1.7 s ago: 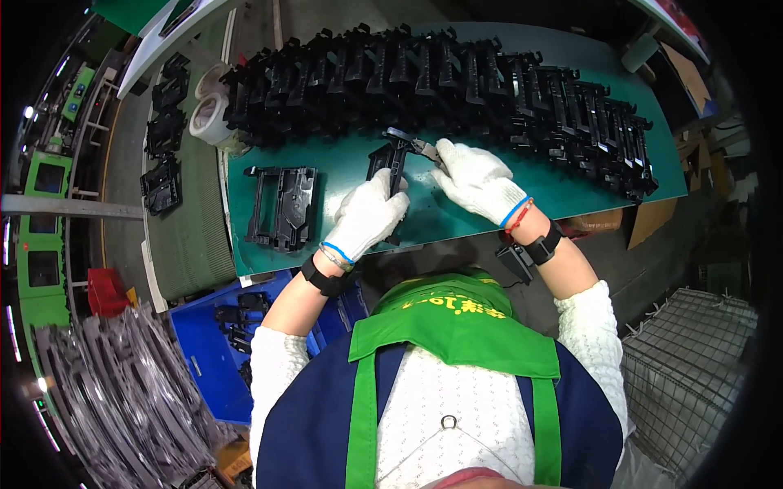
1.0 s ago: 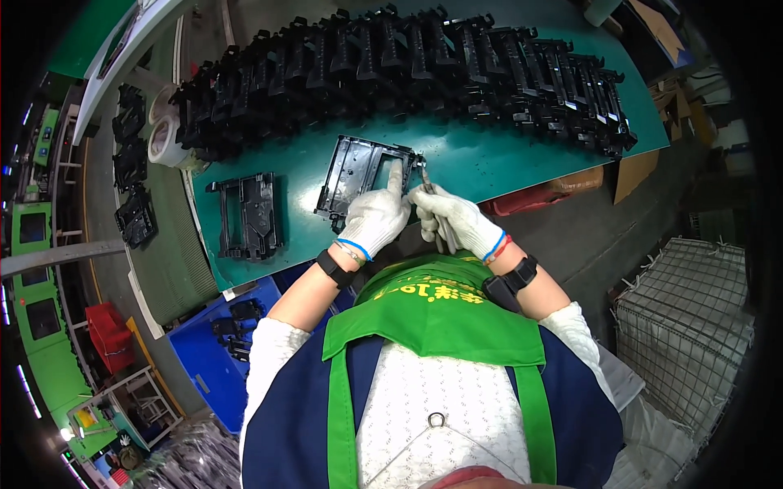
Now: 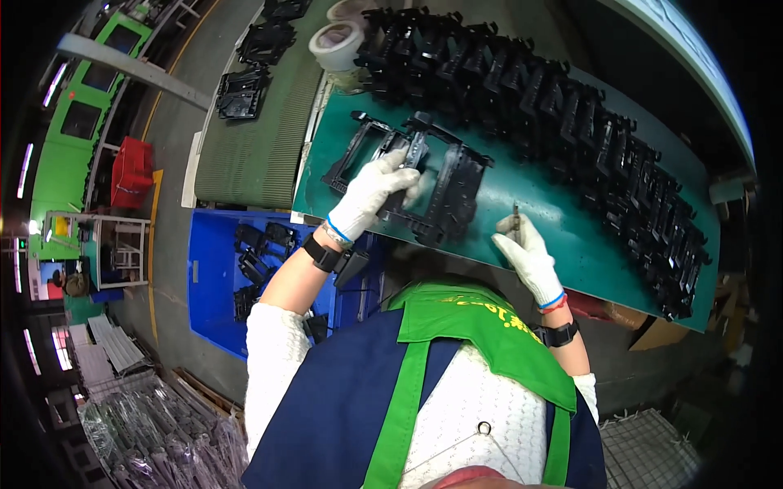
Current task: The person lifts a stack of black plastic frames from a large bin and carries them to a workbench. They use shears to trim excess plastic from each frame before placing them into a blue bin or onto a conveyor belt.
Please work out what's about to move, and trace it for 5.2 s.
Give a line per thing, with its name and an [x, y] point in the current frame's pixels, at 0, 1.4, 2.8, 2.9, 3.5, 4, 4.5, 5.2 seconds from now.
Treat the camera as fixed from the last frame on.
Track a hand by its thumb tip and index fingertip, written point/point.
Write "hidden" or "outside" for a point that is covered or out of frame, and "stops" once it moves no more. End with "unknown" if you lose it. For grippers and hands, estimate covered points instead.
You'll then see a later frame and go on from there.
metal shears: [516, 225] [507, 199] [465, 211] [494, 215] [584, 253] [575, 246] [573, 245] [568, 231]
black plastic frame: [438, 183] [402, 144] [402, 144] [402, 144] [402, 144] hidden hidden hidden
black plastic frame: [242, 95] [238, 93] [359, 171] [428, 185] [548, 229] [543, 232] [538, 231] [529, 227]
black plastic frame: [242, 92] [239, 89] [342, 169] [400, 169] [500, 194] [430, 167] [429, 161] [440, 165]
left hand: [417, 176]/[422, 153] [261, 97]/[248, 91] [391, 256]/[378, 195] [456, 260]/[449, 188] [525, 242]/[490, 208] [435, 137]/[421, 137] [430, 136]/[419, 122] [437, 154]/[424, 136]
right hand: [497, 235]/[502, 226] [493, 205]/[500, 193] [454, 229]/[439, 201] [479, 232]/[462, 205] [577, 243]/[572, 229] [558, 252]/[574, 234] [555, 250]/[573, 229] [552, 243]/[567, 217]

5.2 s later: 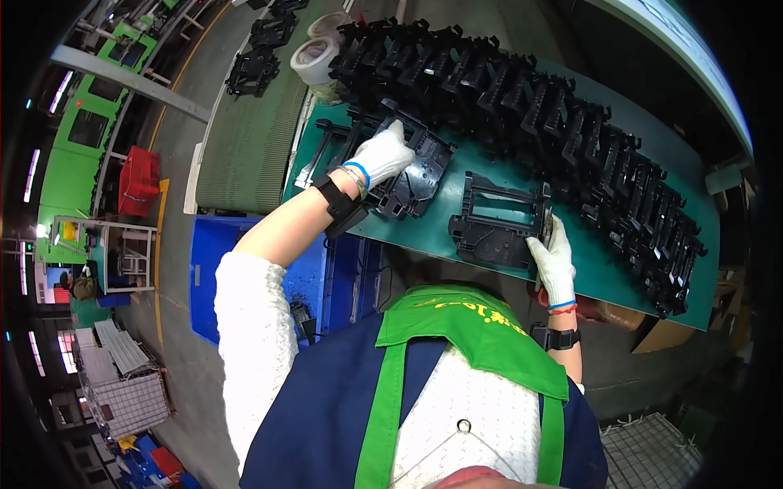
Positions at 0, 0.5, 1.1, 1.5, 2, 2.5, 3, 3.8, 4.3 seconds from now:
metal shears: [547, 226] [541, 221] [570, 221] [558, 217] [566, 221] [549, 247] [544, 243] [516, 212] [542, 243]
black plastic frame: [502, 222] [492, 218] [509, 186] [511, 202] [515, 207] [491, 188] [498, 190] [421, 178] [511, 205]
left hand: [407, 156]/[396, 140] [452, 186]/[448, 160] [495, 210]/[497, 188] [504, 225]/[501, 195] [498, 228]/[497, 204] [425, 173]/[444, 187] [436, 179]/[452, 190] [396, 171]/[403, 145] [503, 210]/[531, 162]
right hand: [530, 239]/[546, 212] [522, 230]/[534, 203] [553, 224]/[569, 196] [544, 228]/[559, 211] [548, 231]/[555, 221] [531, 250]/[546, 236] [524, 245]/[540, 231] [484, 216]/[493, 202] [648, 273]/[661, 270]

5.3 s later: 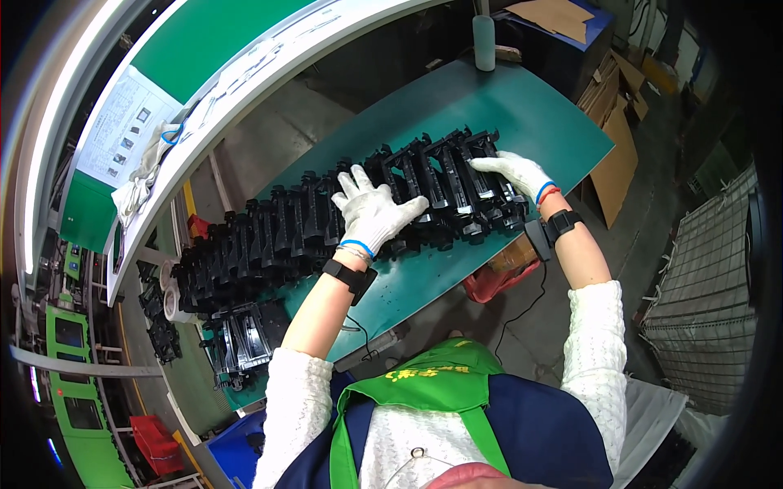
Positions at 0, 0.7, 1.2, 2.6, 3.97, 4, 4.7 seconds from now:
stack of black plastic frames: [447, 189] [414, 174] [419, 167] [446, 191] [458, 186] stops
left hand: [423, 203]/[383, 195] [414, 189]/[387, 177] [396, 179]/[380, 173] [404, 194]/[383, 181] [413, 179]/[392, 177] [412, 179]/[392, 177] [409, 187]/[400, 188]
right hand: [479, 164]/[488, 162] [460, 164]/[475, 159] [454, 157]/[466, 153] [482, 164]/[498, 161] [501, 157]/[509, 162] [498, 156]/[503, 162] [499, 158]/[509, 166]

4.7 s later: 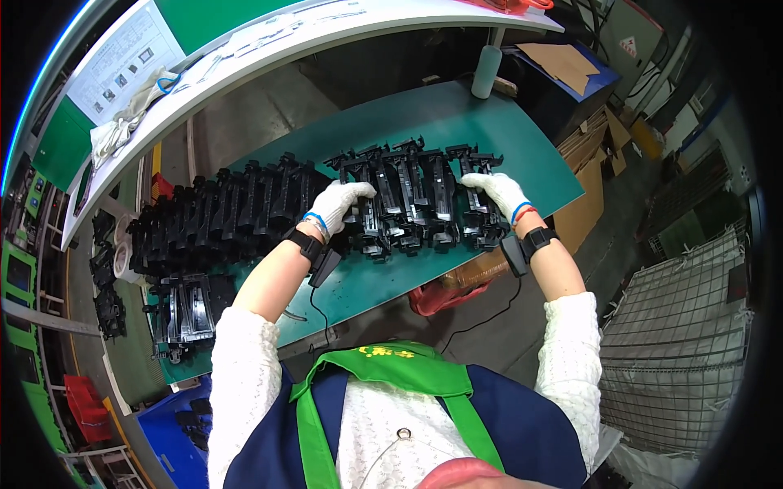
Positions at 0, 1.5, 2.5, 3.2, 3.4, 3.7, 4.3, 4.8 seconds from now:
stack of black plastic frames: [416, 198] [416, 196] [404, 198] [393, 199] [394, 200] [396, 200] [397, 195] [398, 203]
left hand: [373, 190]/[364, 189] [377, 182]/[375, 188] [311, 191]/[288, 166] [314, 200]/[302, 195] [322, 190]/[315, 197] [331, 183]/[332, 193] [339, 177]/[338, 182] [338, 188]/[342, 196]
right hand: [465, 179]/[472, 188] [454, 176]/[453, 183] [439, 179]/[442, 186] [453, 177]/[452, 189] [454, 177]/[455, 188] [459, 174]/[456, 182] [456, 176]/[451, 181] [453, 184]/[447, 187]

